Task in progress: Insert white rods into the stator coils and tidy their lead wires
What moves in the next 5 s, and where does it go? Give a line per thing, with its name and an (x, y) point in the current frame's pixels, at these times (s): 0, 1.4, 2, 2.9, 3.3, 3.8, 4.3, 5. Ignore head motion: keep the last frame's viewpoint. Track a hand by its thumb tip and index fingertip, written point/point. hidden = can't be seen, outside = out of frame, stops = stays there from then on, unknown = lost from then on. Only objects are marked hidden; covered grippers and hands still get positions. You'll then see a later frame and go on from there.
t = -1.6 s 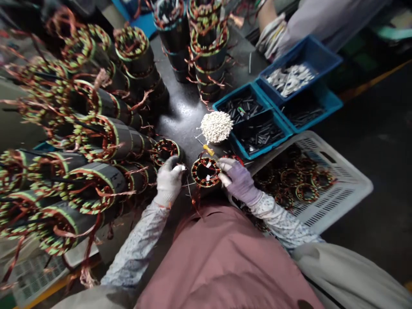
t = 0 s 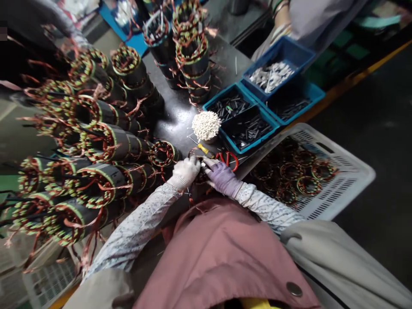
copper-wound stator coil: (201, 167) (202, 171) (196, 167) (191, 169) (196, 174) (193, 172) stops
left hand: (195, 165)/(197, 163) (200, 170)/(198, 172) (204, 174)/(204, 175) (208, 174)/(212, 180) (188, 176)/(189, 178) (181, 173)/(183, 176) (174, 166)/(177, 165) (161, 154)/(168, 154)
right hand: (207, 182)/(202, 169) (205, 178)/(201, 168) (203, 179)/(199, 168) (203, 176)/(198, 168) (155, 149)/(157, 151) (155, 146)/(159, 145) (155, 154)/(157, 153) (185, 141)/(191, 147)

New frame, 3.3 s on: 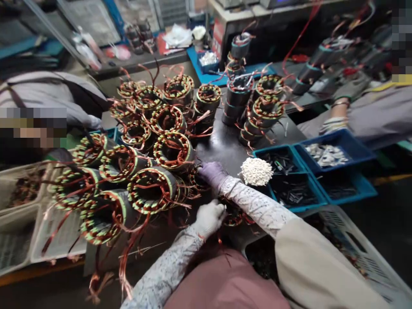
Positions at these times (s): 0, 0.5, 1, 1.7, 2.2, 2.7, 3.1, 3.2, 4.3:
left hand: (225, 213)/(223, 214) (221, 207)/(219, 209) (214, 195)/(215, 195) (208, 179)/(213, 181) (294, 226)/(283, 229) (316, 228)/(300, 220) (258, 217)/(258, 214) (264, 217)/(264, 217) unknown
right hand: (203, 171)/(201, 172) (202, 168)/(204, 167) (195, 173)/(196, 173) (241, 179)/(241, 185) (264, 227)/(263, 208) (374, 191)/(363, 186) (349, 128)/(354, 138) unknown

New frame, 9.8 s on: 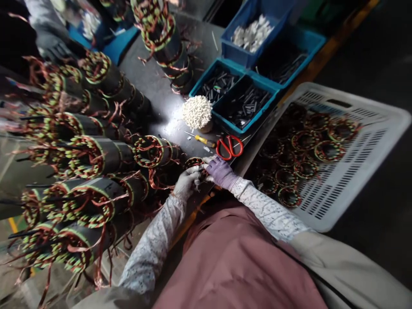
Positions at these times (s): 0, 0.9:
left hand: (202, 172)/(202, 169) (205, 185)/(205, 183)
right hand: (206, 178)/(201, 165) (205, 157)/(199, 154)

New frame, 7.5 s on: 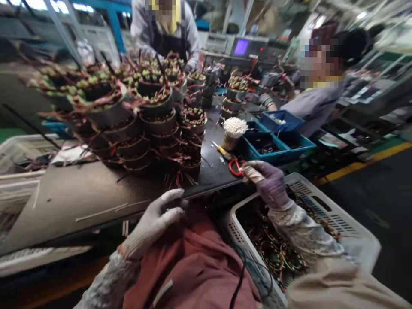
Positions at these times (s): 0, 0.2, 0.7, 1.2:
copper-wound stator coil: (190, 169) (190, 169) (191, 155) (162, 171)
left hand: (180, 201)/(183, 188) (191, 168)/(196, 157) (198, 166)/(196, 159) (172, 177)/(166, 170)
right hand: (244, 165)/(244, 165) (295, 124)/(292, 122) (281, 129)/(281, 129) (243, 149)/(238, 146)

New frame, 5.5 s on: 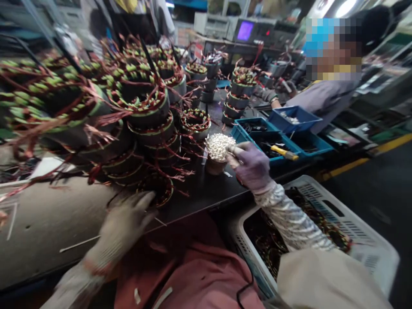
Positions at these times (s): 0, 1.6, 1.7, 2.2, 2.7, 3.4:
copper-wound stator coil: (154, 190) (170, 195) stops
thin white rod: hidden hidden (194, 217) (195, 242) (194, 246) (154, 218)
left hand: (157, 211)/(156, 196) (171, 213)/(173, 205) (173, 213)/(174, 206) (162, 231)/(155, 197) (184, 255)/(183, 214) (184, 245)/(190, 228)

